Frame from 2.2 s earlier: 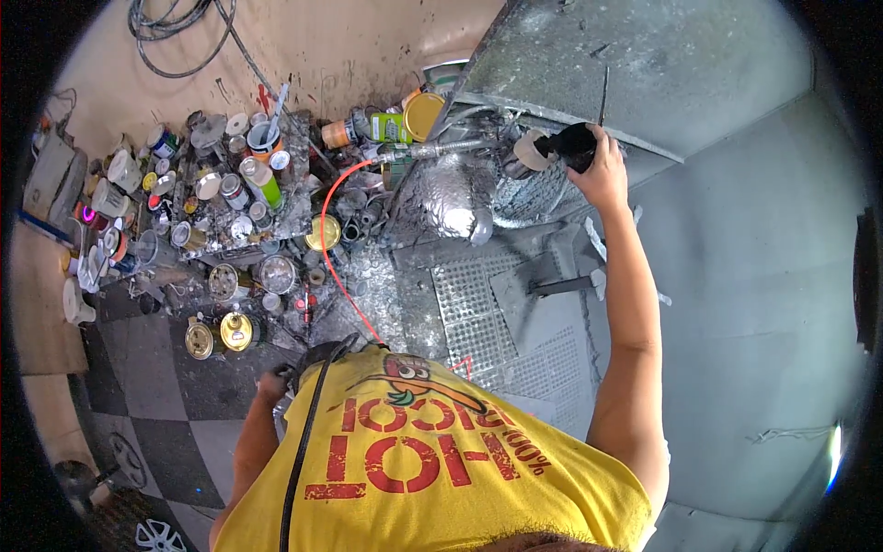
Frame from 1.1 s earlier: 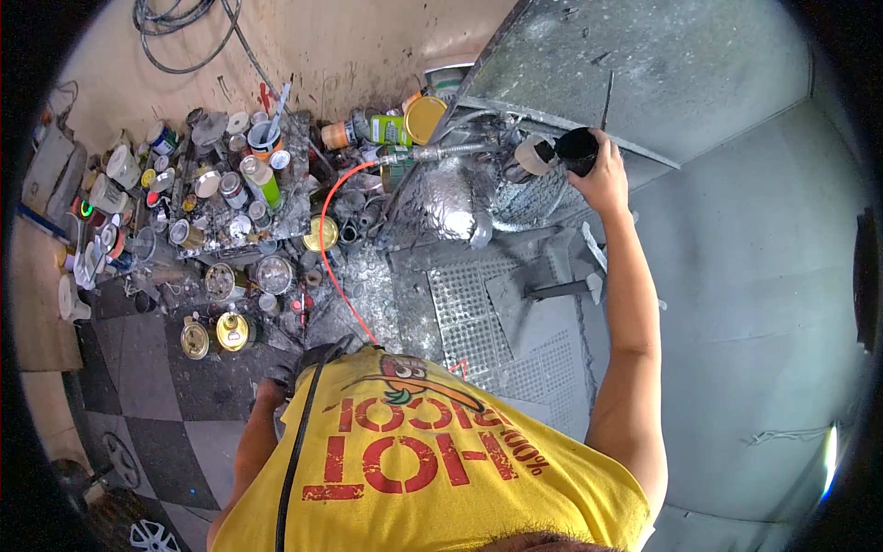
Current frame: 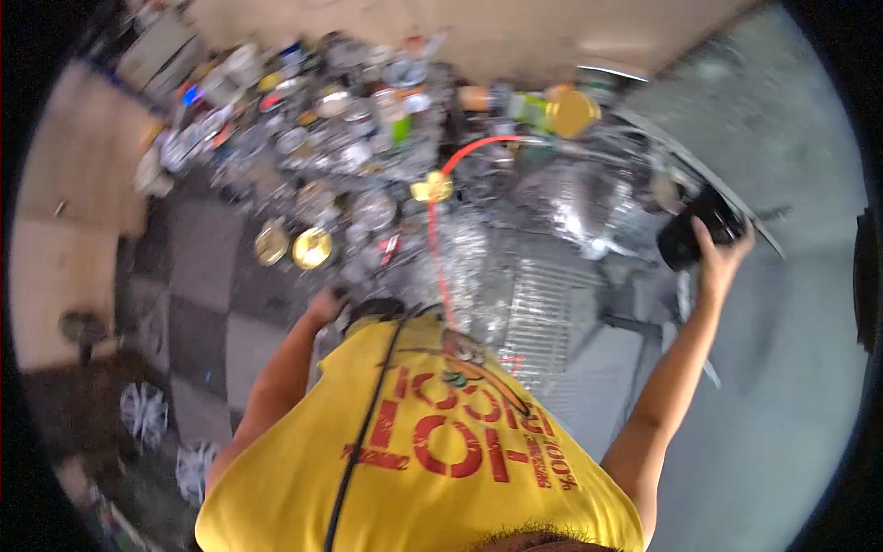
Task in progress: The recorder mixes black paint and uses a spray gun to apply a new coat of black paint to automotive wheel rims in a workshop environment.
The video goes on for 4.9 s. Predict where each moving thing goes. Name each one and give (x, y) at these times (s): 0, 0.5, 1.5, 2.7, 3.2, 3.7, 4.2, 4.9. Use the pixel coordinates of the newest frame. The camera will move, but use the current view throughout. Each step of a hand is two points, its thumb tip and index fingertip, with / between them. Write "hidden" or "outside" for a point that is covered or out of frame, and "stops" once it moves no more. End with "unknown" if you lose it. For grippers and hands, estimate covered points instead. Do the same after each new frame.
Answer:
black paint mixing cup: (698, 229) (465, 215) (324, 127) stops
metal spray gun with paint cup and red hose: (648, 177) (648, 177) (648, 177) (637, 170) (669, 241) (552, 411) (461, 500) (515, 542)
left hand: (349, 296)/(348, 291) (305, 329)/(304, 322) (235, 380)/(238, 378) (285, 336)/(274, 331) (260, 317)/(262, 315) (381, 277)/(393, 270) (400, 473)/(416, 472) (506, 519)/(539, 511)
right hand: (699, 219)/(742, 215) (452, 226)/(495, 189) (309, 151)/(330, 128) (607, 144)/(617, 171) (648, 215)/(657, 232) (528, 398)/(534, 390) (444, 472)/(453, 465) (494, 519)/(515, 510)

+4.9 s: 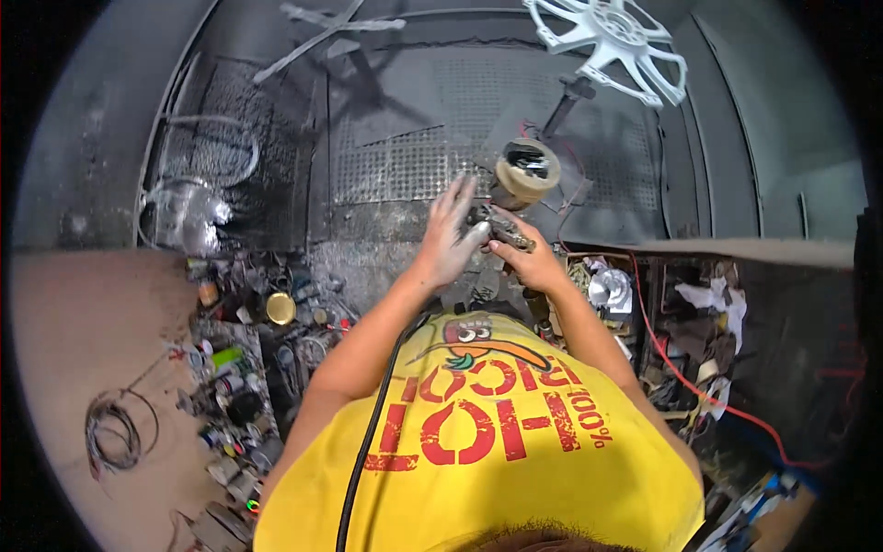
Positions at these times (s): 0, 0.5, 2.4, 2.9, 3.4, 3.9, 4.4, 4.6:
metal spray gun with paint cup and red hose: (510, 215) (510, 177) (707, 136) (701, 106) (691, 103) (704, 130) (692, 122) (694, 128)
spoked wheel rim center: (614, 30) (614, 30) (614, 30) (614, 30) (612, 32) (611, 31) (606, 39) (602, 44)
left hand: (486, 229)/(473, 180) (501, 142)/(525, 164) (621, 126)/(630, 125) (595, 116)/(593, 126) (588, 92)/(595, 111) (575, 81)/(584, 102) (518, 37)/(522, 50) (493, 2)/(502, 17)
right hand: (491, 246)/(486, 212) (502, 218)/(509, 182) (671, 148)/(683, 136) (673, 109)/(677, 110) (665, 97)/(674, 104) (680, 115)/(696, 122) (665, 113)/(679, 117) (669, 118)/(682, 122)

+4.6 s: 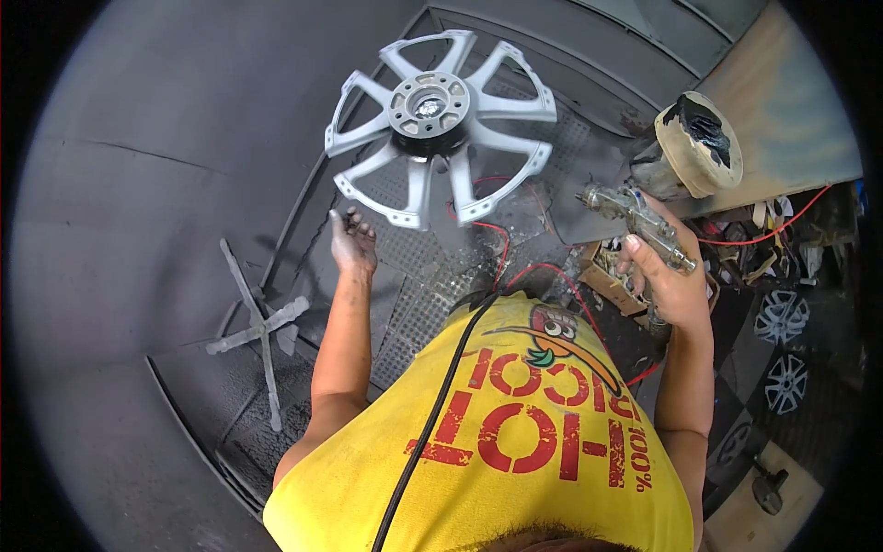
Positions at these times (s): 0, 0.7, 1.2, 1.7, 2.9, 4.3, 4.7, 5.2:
metal spray gun with paint cup and red hose: (651, 207) (638, 199) (631, 202) (650, 189) (570, 180) (551, 181) (537, 185) (536, 189)
left hand: (331, 212)/(353, 212) (481, 239)/(491, 227) (322, 207)/(347, 208) (338, 234)/(364, 225) (464, 234)/(462, 219) (436, 228)/(412, 207) (503, 259)/(488, 223) (406, 236)/(378, 224)
right hand: (628, 239)/(628, 197) (612, 236)/(613, 192) (607, 234)/(609, 194) (628, 214)/(628, 176) (559, 235)/(542, 183) (530, 228)/(519, 179) (521, 231)/(510, 182) (519, 240)/(506, 195)

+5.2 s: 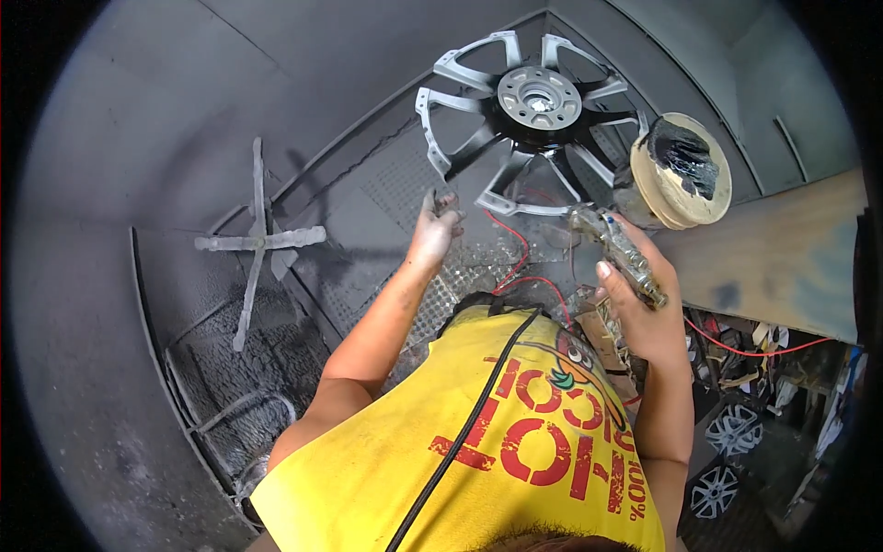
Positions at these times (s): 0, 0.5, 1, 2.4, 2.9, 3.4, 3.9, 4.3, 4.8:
metal spray gun with paint cup and red hose: (632, 235) (623, 240) (640, 230) (718, 259) (740, 259) (710, 264) (746, 276) (731, 277) (719, 286)
left hand: (460, 213)/(433, 189) (526, 267)/(527, 234) (478, 222)/(470, 197) (499, 229)/(504, 221) (437, 199)/(433, 186) (531, 254)/(539, 238) (531, 238)/(545, 236) (470, 231)/(474, 209) (536, 247)/(542, 231)
right hand: (599, 272)/(601, 226) (592, 274)/(592, 227) (614, 259)/(619, 218) (689, 268)/(705, 242) (717, 263)/(731, 237) (679, 277)/(692, 245) (718, 276)/(736, 249) (704, 290)/(718, 257) (690, 298)/(705, 270)

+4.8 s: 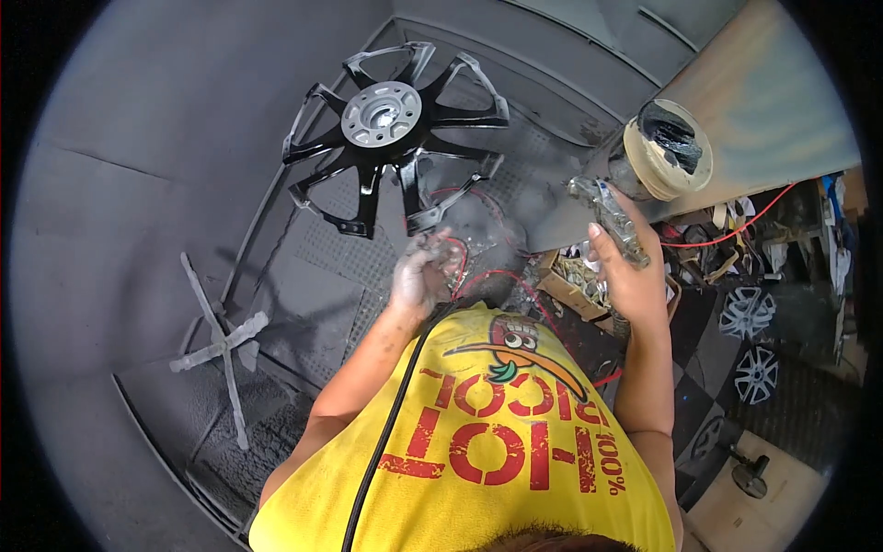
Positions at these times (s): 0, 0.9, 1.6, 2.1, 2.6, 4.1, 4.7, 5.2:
metal spray gun with paint cup and red hose: (622, 201) (609, 205) (599, 213) (640, 209) (591, 251) (502, 59) (524, 69) (425, 75)
left hand: (435, 250)/(437, 231) (429, 253)/(430, 231) (388, 250)/(382, 235) (386, 255)/(387, 238) (354, 263)/(349, 248) (304, 217)/(312, 195) (410, 291)/(424, 270) (362, 267)/(366, 254)
right hand: (594, 229)/(601, 193) (579, 234)/(585, 201) (571, 246)/(575, 206) (614, 226)/(623, 196) (573, 292)/(566, 243) (472, 81)/(484, 57) (494, 90)/(508, 64) (400, 108)/(404, 81)

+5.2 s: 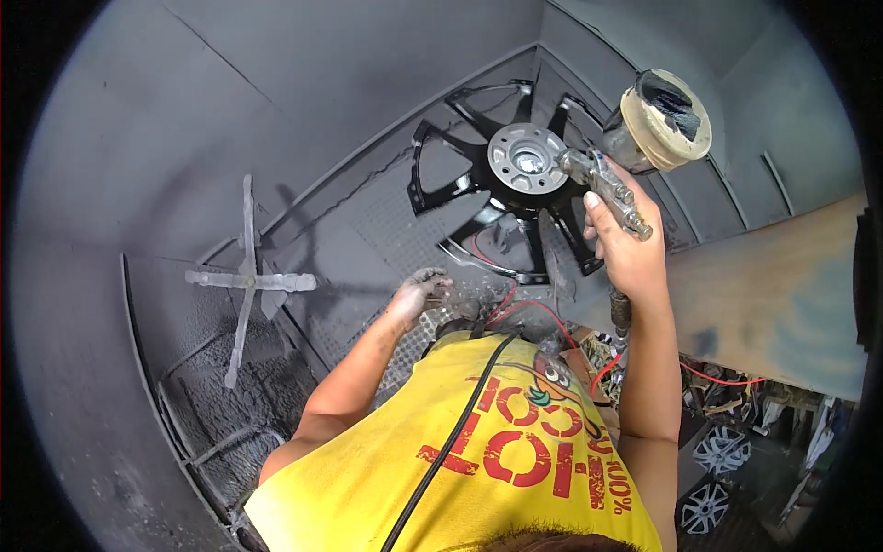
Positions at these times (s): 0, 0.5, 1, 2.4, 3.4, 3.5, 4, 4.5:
metal spray gun with paint cup and red hose: (618, 177) (631, 179) (662, 204) (667, 378) (666, 375) (665, 375) (674, 372) (627, 356)
spoked wheel rim center: (526, 163) (524, 163) (520, 167) (488, 150) (499, 158) (506, 162) (515, 174) (526, 172)
left hand: (438, 284)/(445, 273) (412, 255)/(422, 249) (386, 243)/(425, 242) (340, 215)/(374, 220) (420, 278)/(455, 291) (431, 280)/(467, 291) (475, 330)/(491, 299) (453, 320)/(467, 283)
right hand: (587, 196)/(593, 165) (600, 197)/(606, 169) (632, 214)/(640, 186) (650, 391)/(654, 366) (648, 386)/(657, 360) (647, 386)/(656, 362) (650, 379)/(666, 355) (601, 367)/(619, 343)

